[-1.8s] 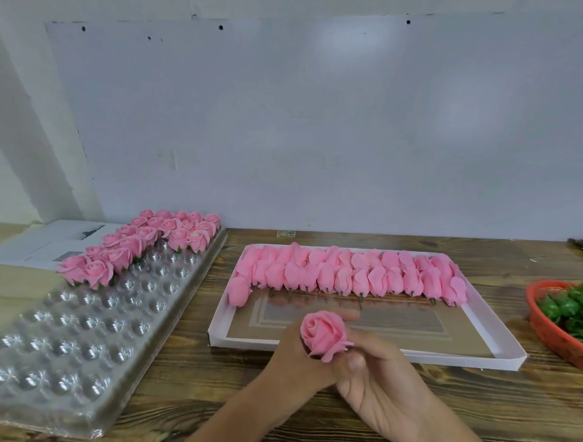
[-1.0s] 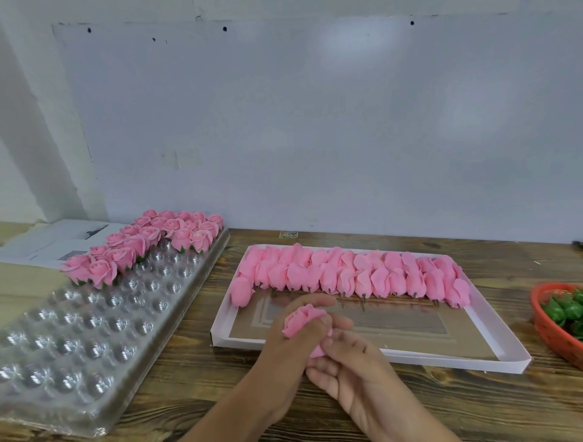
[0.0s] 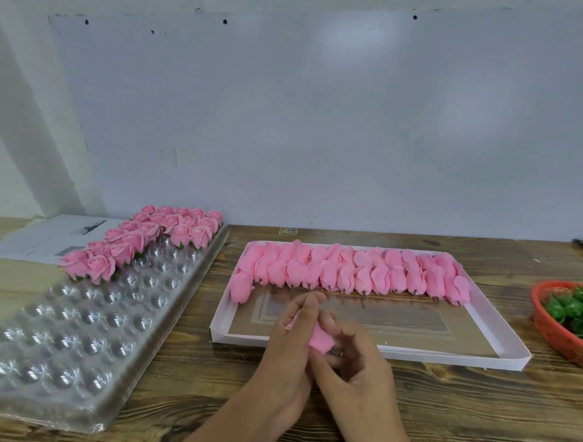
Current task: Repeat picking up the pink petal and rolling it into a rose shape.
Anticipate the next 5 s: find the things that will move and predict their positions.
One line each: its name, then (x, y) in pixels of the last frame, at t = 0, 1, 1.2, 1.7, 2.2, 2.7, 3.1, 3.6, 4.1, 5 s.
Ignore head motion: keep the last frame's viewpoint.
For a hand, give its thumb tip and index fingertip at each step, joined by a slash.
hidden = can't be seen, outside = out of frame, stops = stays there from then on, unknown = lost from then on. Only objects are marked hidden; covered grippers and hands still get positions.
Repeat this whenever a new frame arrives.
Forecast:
pink foam rose: (312, 334) (323, 338) (327, 339) (320, 337) (318, 338) (322, 338) (321, 338) (316, 333) hidden hidden
left hand: (318, 304)/(328, 302) (307, 304)/(310, 337) (312, 306)/(317, 332) (302, 303)/(306, 335) (313, 307)/(316, 329) (311, 307)/(319, 331) (308, 309)/(317, 329) (295, 302)/(300, 326) unknown
right hand: (302, 360)/(315, 335) (313, 341)/(313, 327) (320, 335)/(319, 325) (318, 344)/(317, 328) (319, 340)/(314, 330) (321, 338)/(315, 329) (320, 340)/(316, 329) (352, 309)/(349, 291) unknown

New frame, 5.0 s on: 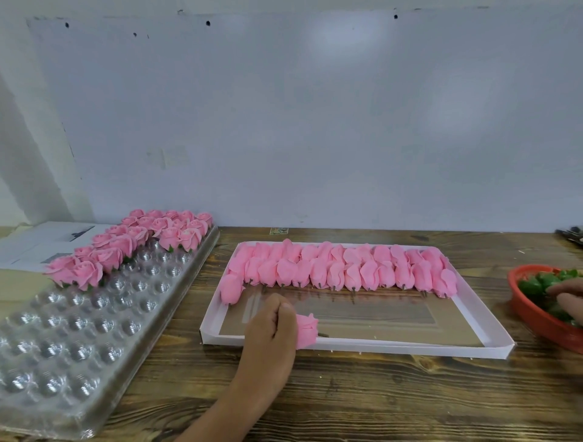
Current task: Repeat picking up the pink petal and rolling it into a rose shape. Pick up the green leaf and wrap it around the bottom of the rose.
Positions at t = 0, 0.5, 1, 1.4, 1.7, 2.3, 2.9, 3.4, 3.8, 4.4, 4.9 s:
pink foam rose: hidden (306, 331) (305, 330) (303, 328) (298, 323) (297, 323) (291, 320) (288, 316) (291, 324) (290, 328) (298, 320)
green plastic leaf calyx: hidden hidden hidden hidden (474, 277) (332, 303) (326, 303) (316, 307) (304, 317) (298, 323) (309, 319)

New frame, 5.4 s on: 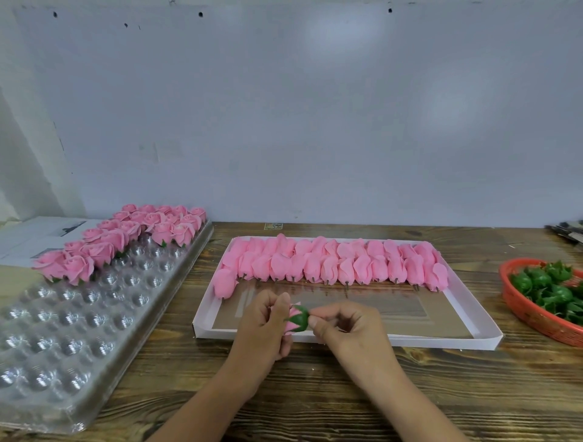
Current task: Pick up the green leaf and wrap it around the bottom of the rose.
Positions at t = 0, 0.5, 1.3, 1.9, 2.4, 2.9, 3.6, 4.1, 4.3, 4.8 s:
pink foam rose: (291, 319) (297, 319) (303, 310) (298, 313) (293, 314) (285, 323) (298, 339) (299, 312) (297, 321) (304, 305)
green plastic leaf calyx: (300, 319) (307, 320) (307, 329) hidden hidden hidden hidden hidden hidden (305, 322)
left hand: (287, 293)/(284, 315) (292, 295)/(294, 313) (310, 308)/(301, 279) (323, 318)/(314, 284) (316, 312)/(318, 305) (316, 307)/(318, 311) (312, 301)/(318, 307) (329, 323)/(326, 295) (310, 301)/(316, 291) (325, 331)/(312, 278)
right hand: (306, 319)/(306, 320) (303, 336)/(294, 306) (293, 330)/(286, 305) (291, 335)/(280, 309) (286, 337)/(277, 313) (285, 344)/(274, 321) (287, 343)/(277, 331) (293, 338)/(279, 321) (288, 337)/(278, 314) (299, 331)/(287, 309)

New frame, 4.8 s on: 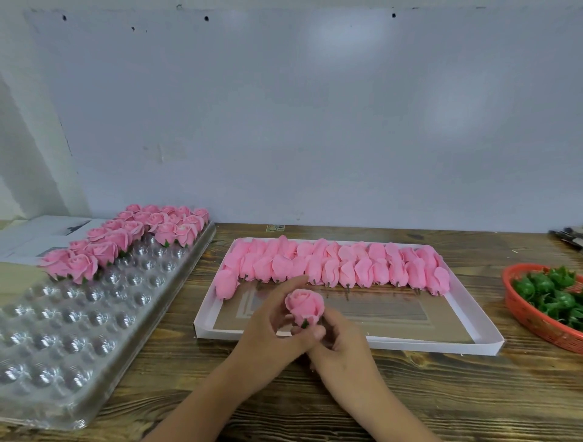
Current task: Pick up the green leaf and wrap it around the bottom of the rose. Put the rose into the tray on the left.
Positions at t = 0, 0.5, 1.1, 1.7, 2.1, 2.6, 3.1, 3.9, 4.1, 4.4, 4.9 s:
pink foam rose: (304, 307) (302, 309) (305, 307) (220, 254) (137, 231) (138, 226) (143, 227) (151, 230) stops
left hand: (325, 333)/(312, 281) (314, 323)/(313, 279) (321, 330)/(306, 276) (237, 272)/(225, 232) (148, 243)/(136, 222) (152, 233)/(132, 218) (148, 236)/(136, 219) (145, 234)/(143, 223) (146, 233)/(144, 222) (144, 234)/(144, 228) (145, 240)/(143, 229)
right hand: (300, 333)/(287, 311) (296, 331)/(288, 307) (302, 336)/(294, 307) (307, 339)/(305, 295) (300, 343)/(293, 310) (299, 349)/(286, 313) (303, 349)/(286, 320) (298, 347)/(288, 317) stops

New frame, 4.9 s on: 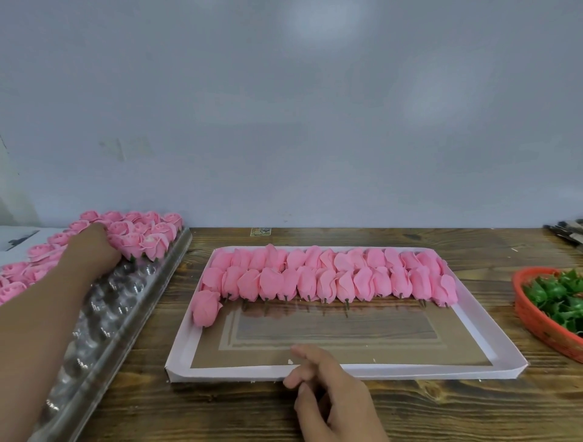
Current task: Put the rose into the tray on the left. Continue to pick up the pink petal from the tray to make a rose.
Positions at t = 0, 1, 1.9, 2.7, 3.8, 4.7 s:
pink foam rose: (115, 242) (101, 253) stops
pink foam rose: (205, 308) (205, 308) (205, 308) (195, 328) (325, 321) (311, 351)
left hand: (106, 255)/(103, 241) (283, 342)/(290, 349) (277, 384)/(266, 382) (254, 411)/(254, 401) (322, 344)/(311, 320) (335, 378)/(302, 319)
right hand: (292, 390)/(283, 359) (333, 358)/(316, 349) (353, 334)/(354, 343) (196, 337)/(208, 331) (328, 344)/(336, 308) (320, 371)/(311, 341)

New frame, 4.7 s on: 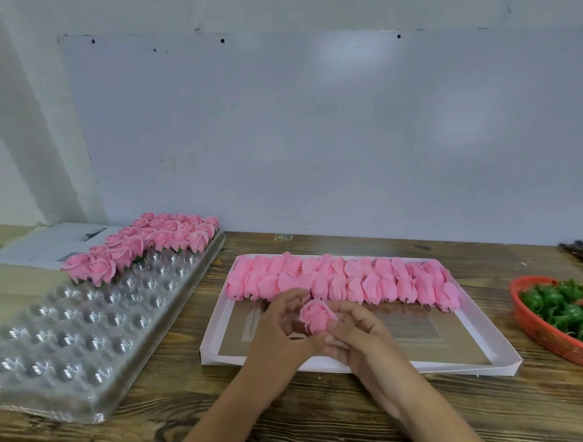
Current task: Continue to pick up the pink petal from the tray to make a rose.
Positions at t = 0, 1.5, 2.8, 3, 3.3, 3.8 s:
pink foam rose: (318, 317) (301, 328) (302, 328) (307, 333) stops
left hand: (334, 335)/(312, 291) (344, 336)/(332, 339) (318, 304)/(328, 316) (323, 315)/(321, 326) (294, 309)/(299, 333) (298, 305)/(291, 334)
right hand: (323, 327)/(318, 309) (312, 336)/(289, 339) (315, 319)/(294, 350) (319, 316)/(304, 356) (311, 318)/(299, 339) (309, 328)/(300, 343)

